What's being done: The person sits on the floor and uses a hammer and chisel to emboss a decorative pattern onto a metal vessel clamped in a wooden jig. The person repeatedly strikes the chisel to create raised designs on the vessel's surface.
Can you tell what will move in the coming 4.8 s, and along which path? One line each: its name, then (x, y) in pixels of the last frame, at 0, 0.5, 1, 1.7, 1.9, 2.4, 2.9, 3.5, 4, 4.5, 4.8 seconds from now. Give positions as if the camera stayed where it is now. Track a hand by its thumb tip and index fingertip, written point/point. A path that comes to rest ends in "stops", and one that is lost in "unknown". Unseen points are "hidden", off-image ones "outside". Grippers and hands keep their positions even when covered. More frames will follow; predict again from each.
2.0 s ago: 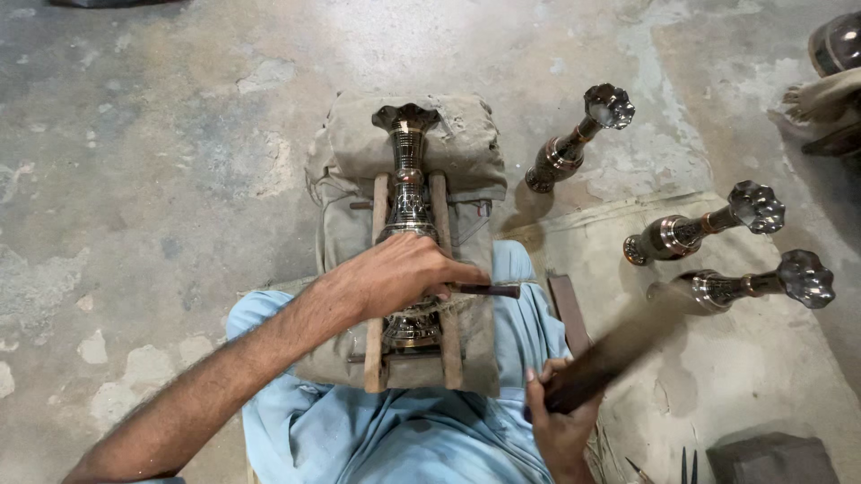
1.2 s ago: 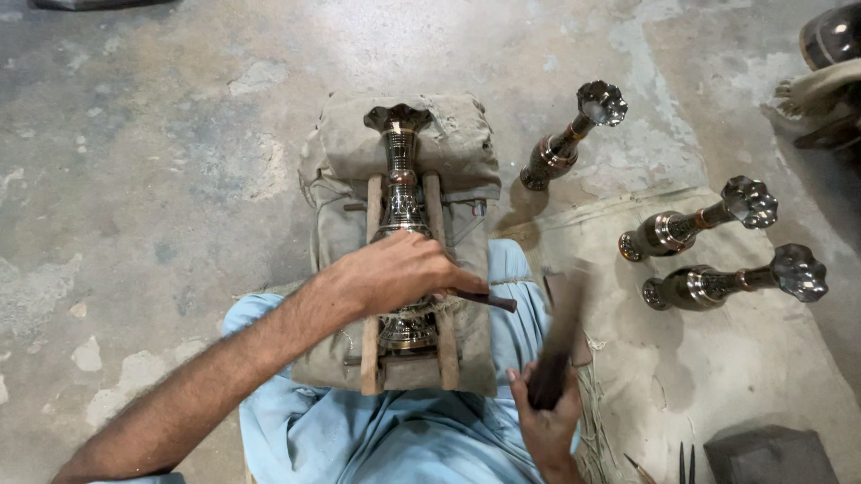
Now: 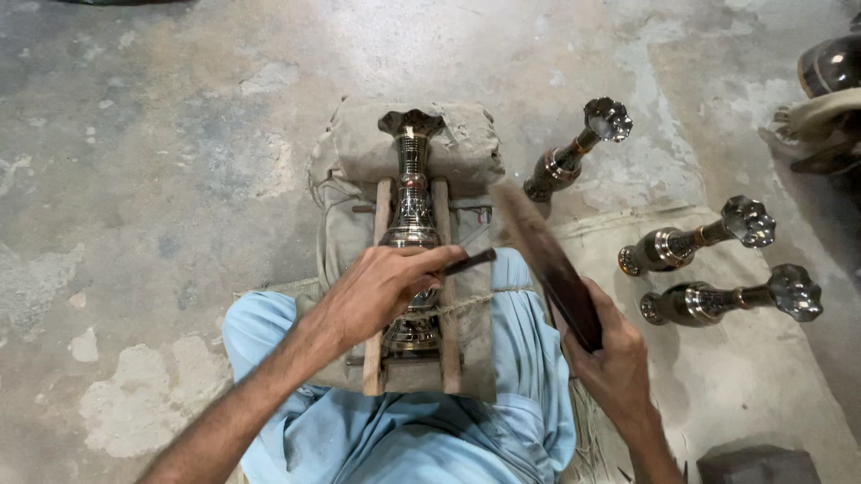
wooden mallet stick: (548, 266) (506, 222) (490, 221) (508, 265) (549, 246) (578, 257) (543, 273) (525, 314) (569, 313) (604, 270) (573, 275)
dark metal chisel: (459, 266) (414, 259) (425, 256) (461, 254) (464, 254) (467, 259) (473, 269) (477, 271) (477, 283) (474, 265) (468, 258)
left hand: (430, 286)/(457, 253) (419, 278)/(402, 236) (425, 278)/(420, 237) (443, 277)/(462, 233) (443, 276)/(466, 233) (434, 281)/(469, 243) (435, 282)/(482, 252) (447, 278)/(481, 255) (436, 268)/(492, 266) (440, 280)/(477, 249) (440, 275)/(469, 239)
right hand: (565, 331)/(586, 277) (564, 275)/(563, 214) (563, 238)/(543, 196) (540, 313)/(535, 253) (556, 295)/(573, 248) (567, 303)/(589, 260) (560, 318)/(577, 282) (527, 358)/(540, 315) (544, 334)/(563, 323) (557, 310)/(590, 270) (559, 304)/(578, 257)

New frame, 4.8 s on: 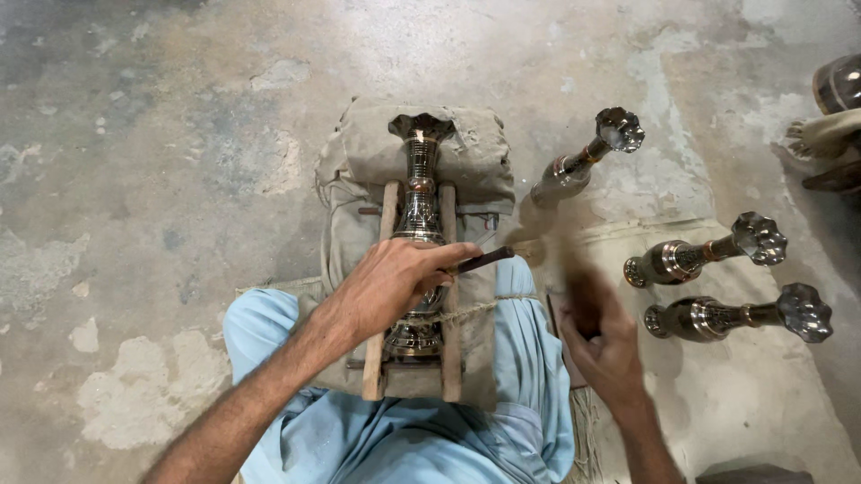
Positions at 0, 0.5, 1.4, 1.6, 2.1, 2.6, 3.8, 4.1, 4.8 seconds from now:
wooden mallet stick: (579, 285) (569, 262) (524, 219) (559, 230) (558, 232) (539, 232) (571, 170) (583, 188) (586, 267)
dark metal chisel: (474, 263) (460, 254) (413, 262) (420, 264) (438, 254) (452, 244) (454, 239) (460, 239) (481, 261)
left hand: (444, 280)/(475, 245) (441, 281)/(453, 241) (420, 278)/(402, 243) (420, 274)/(411, 249) (434, 276)/(430, 233) (442, 269)/(451, 225) (444, 266)/(453, 218) (446, 269)/(459, 222) (447, 277)/(482, 248)
right hand: (563, 313)/(584, 267) (589, 303)/(592, 246) (576, 209)/(540, 171) (595, 225)/(541, 184) (590, 239)/(562, 200) (588, 270)/(578, 217) (572, 252)/(588, 184) (594, 263)/(606, 197) (561, 316)/(574, 286)

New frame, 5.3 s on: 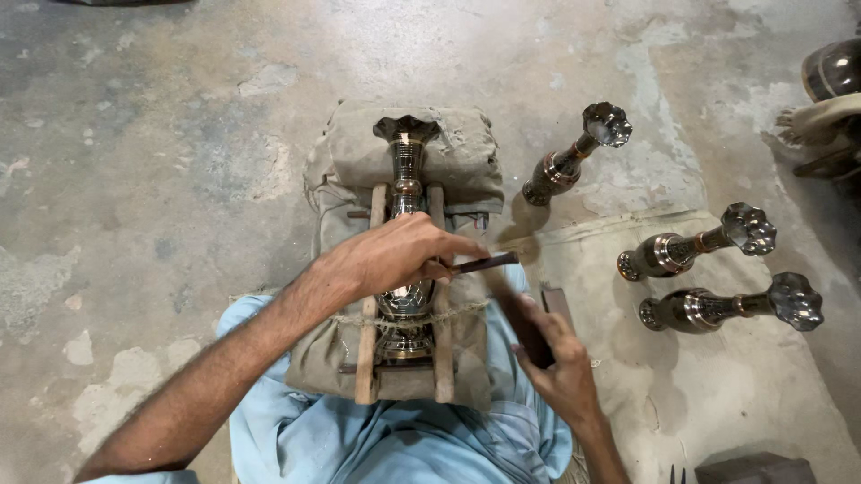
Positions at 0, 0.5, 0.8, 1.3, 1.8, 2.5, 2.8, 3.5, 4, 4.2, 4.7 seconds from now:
wooden mallet stick: (519, 316) (540, 308) (560, 320) (596, 298) (606, 257) (531, 218) (540, 196) (506, 224) (509, 231) (511, 144) (503, 153)
dark metal chisel: (476, 266) (481, 280) (482, 286) (481, 273) (467, 255) (454, 244) (449, 244) (447, 250) (423, 223) stops
left hand: (449, 277)/(487, 254) (450, 278)/(493, 264) (449, 274)/(495, 269) (441, 273)/(491, 254) (437, 273)/(471, 237) (438, 272)/(450, 227) (434, 270)/(445, 226) (429, 280)/(440, 239) (427, 256)/(415, 208) stops
right hand: (514, 348)/(527, 297) (525, 353)/(537, 329) (528, 345)/(541, 331) (544, 327)/(563, 311) (559, 304)/(585, 266) (584, 265)/(575, 209) (574, 246)/(582, 192) (565, 262)/(547, 211) (560, 251)/(524, 211) (561, 211)/(550, 150) (568, 198)/(546, 129)

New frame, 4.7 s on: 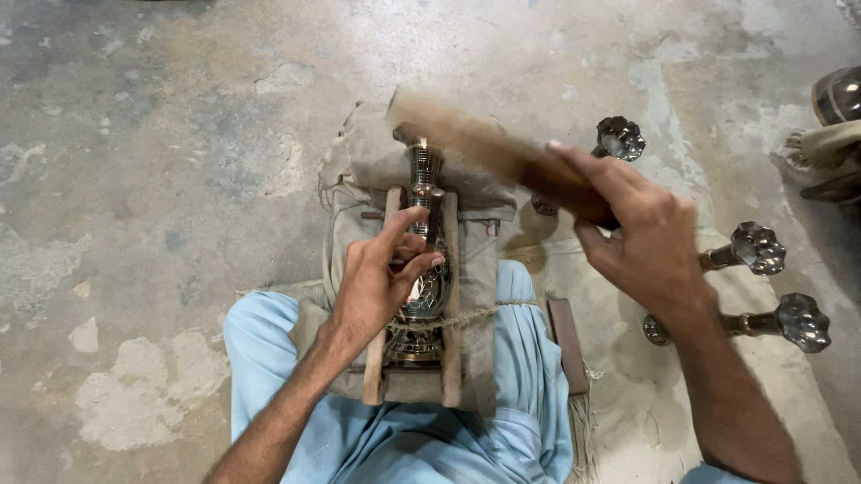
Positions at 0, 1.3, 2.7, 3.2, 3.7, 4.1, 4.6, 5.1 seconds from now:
wooden mallet stick: (518, 161) (555, 276) (598, 249) (581, 192) (556, 213) (555, 178) (560, 241) (559, 159)
dark metal chisel: (435, 225) (480, 256) (481, 248) (456, 229) (449, 233) (444, 232) (442, 215) (447, 217)
left hand: (437, 258)/(425, 213) (454, 279)/(484, 240) (450, 269)/(482, 234) (441, 264)/(451, 215) (439, 264)/(443, 219) (440, 267)/(439, 224) (443, 253)/(438, 203) (445, 256)/(443, 207)
right hand: (581, 209)/(564, 140) (573, 323)/(585, 274) (577, 291)/(608, 248) (581, 256)/(604, 195) (603, 245)/(576, 190) (592, 251)/(572, 177) (591, 271)/(552, 217) (586, 223)/(589, 149)

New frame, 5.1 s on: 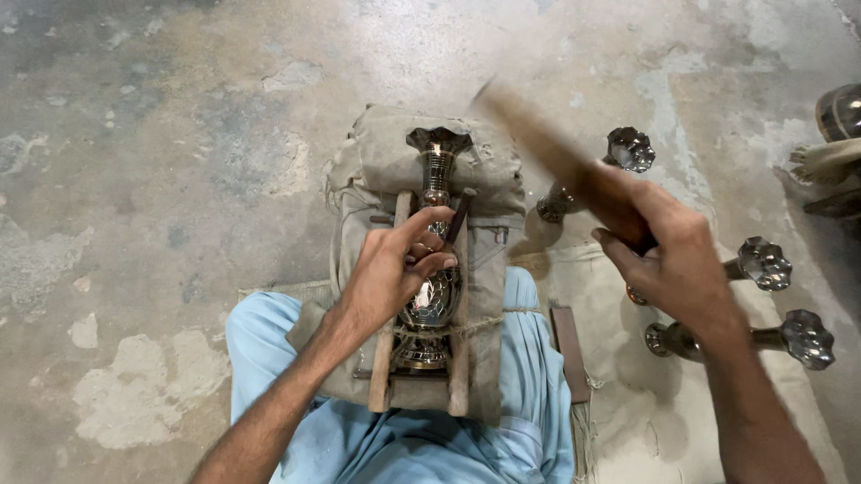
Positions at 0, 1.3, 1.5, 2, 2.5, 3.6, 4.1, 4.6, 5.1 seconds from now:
wooden mallet stick: (572, 168) (630, 275) (613, 305) (643, 268) (629, 206) (583, 195) (524, 124) (533, 141) (565, 198)
dark metal chisel: (456, 222) (496, 261) (499, 273) (496, 258) (479, 233) (442, 224) (427, 217) (438, 215) (459, 217)
left hand: (453, 262)/(452, 212) (463, 277)/(503, 249) (466, 284)/(509, 261) (463, 275)/(501, 244) (456, 266)/(473, 223) (449, 262)/(438, 218) (440, 250)/(423, 208) (447, 251)/(435, 208) (451, 250)/(458, 200)
right hand: (596, 233)/(603, 160) (591, 313)/(622, 276) (592, 327)/(628, 295) (594, 301)/(623, 271) (596, 263)/(614, 214) (625, 223)/(584, 172) (581, 185)/(558, 112) (597, 185)/(559, 114) (601, 246)/(590, 180)

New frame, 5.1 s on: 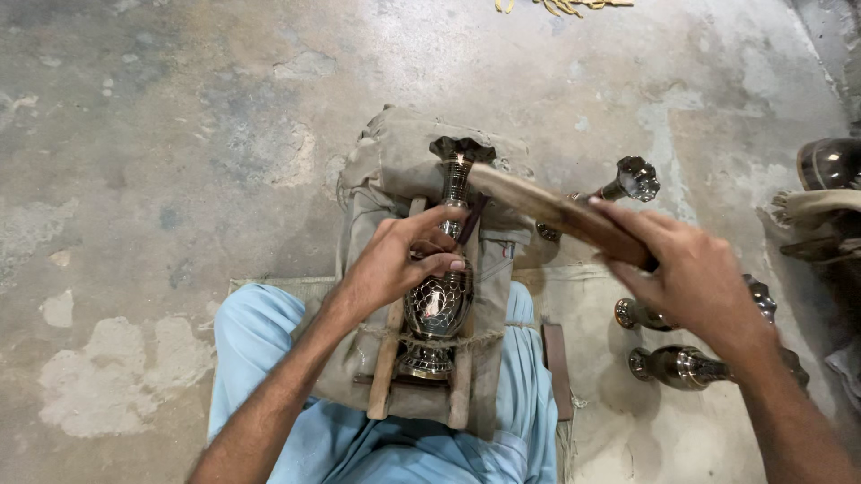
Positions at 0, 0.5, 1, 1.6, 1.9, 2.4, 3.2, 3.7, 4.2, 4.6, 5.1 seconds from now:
wooden mallet stick: (572, 219) (598, 222) (571, 184) (547, 122) (552, 129) (577, 97) (569, 154) (488, 273) (540, 288) (555, 307) (528, 329)
dark metal chisel: (467, 227) (477, 236) (449, 225) (433, 221) (435, 222) (450, 223) (391, 218) (389, 270) (386, 231) (479, 236) (490, 263)
left hand: (456, 259)/(467, 210) (458, 267)/(478, 222) (453, 266)/(445, 219) (444, 259)/(431, 213) (445, 257)/(432, 214) (444, 263)/(446, 212) (407, 255)/(389, 209) (385, 304)/(386, 259) (393, 269)/(388, 220) (462, 266)/(481, 221) (457, 281)/(496, 255)
right hand: (602, 269)/(598, 204) (629, 265)/(616, 203) (620, 223)/(596, 166) (605, 183)/(578, 105) (597, 191)/(570, 118) (620, 179)/(622, 91) (590, 243)/(584, 197) (477, 319)/(461, 254) (506, 331)/(510, 279) (509, 348)/(523, 336) (528, 362)/(546, 321)

